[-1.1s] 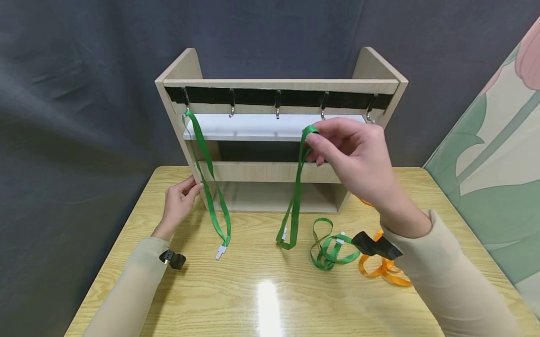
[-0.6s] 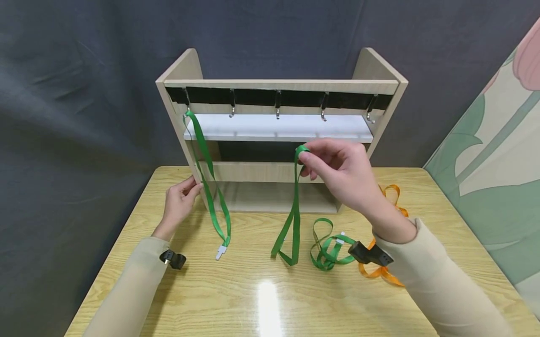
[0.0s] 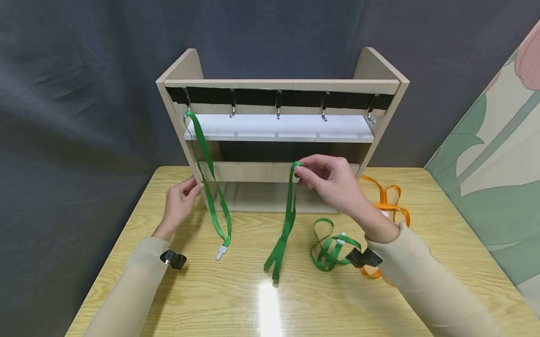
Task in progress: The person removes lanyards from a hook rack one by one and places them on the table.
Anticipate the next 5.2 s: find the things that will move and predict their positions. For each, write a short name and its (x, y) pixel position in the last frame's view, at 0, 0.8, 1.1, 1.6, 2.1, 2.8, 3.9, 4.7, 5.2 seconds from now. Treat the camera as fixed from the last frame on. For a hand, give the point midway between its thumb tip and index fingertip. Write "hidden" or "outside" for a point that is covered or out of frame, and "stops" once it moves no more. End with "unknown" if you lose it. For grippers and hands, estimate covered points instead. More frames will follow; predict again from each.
green lanyard: (287, 227) (283, 245) (284, 249) (284, 254) (283, 256) stops
right hand: (302, 172) (293, 194) (290, 204) (288, 225) (290, 250) (283, 241) (204, 132) (200, 122) (198, 118)

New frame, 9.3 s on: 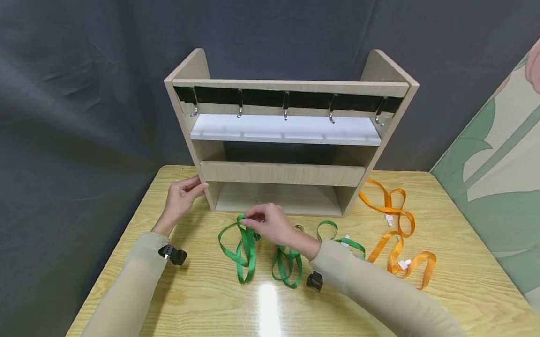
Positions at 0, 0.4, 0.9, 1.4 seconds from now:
right hand: (248, 222) (247, 231) (245, 232) (251, 227)

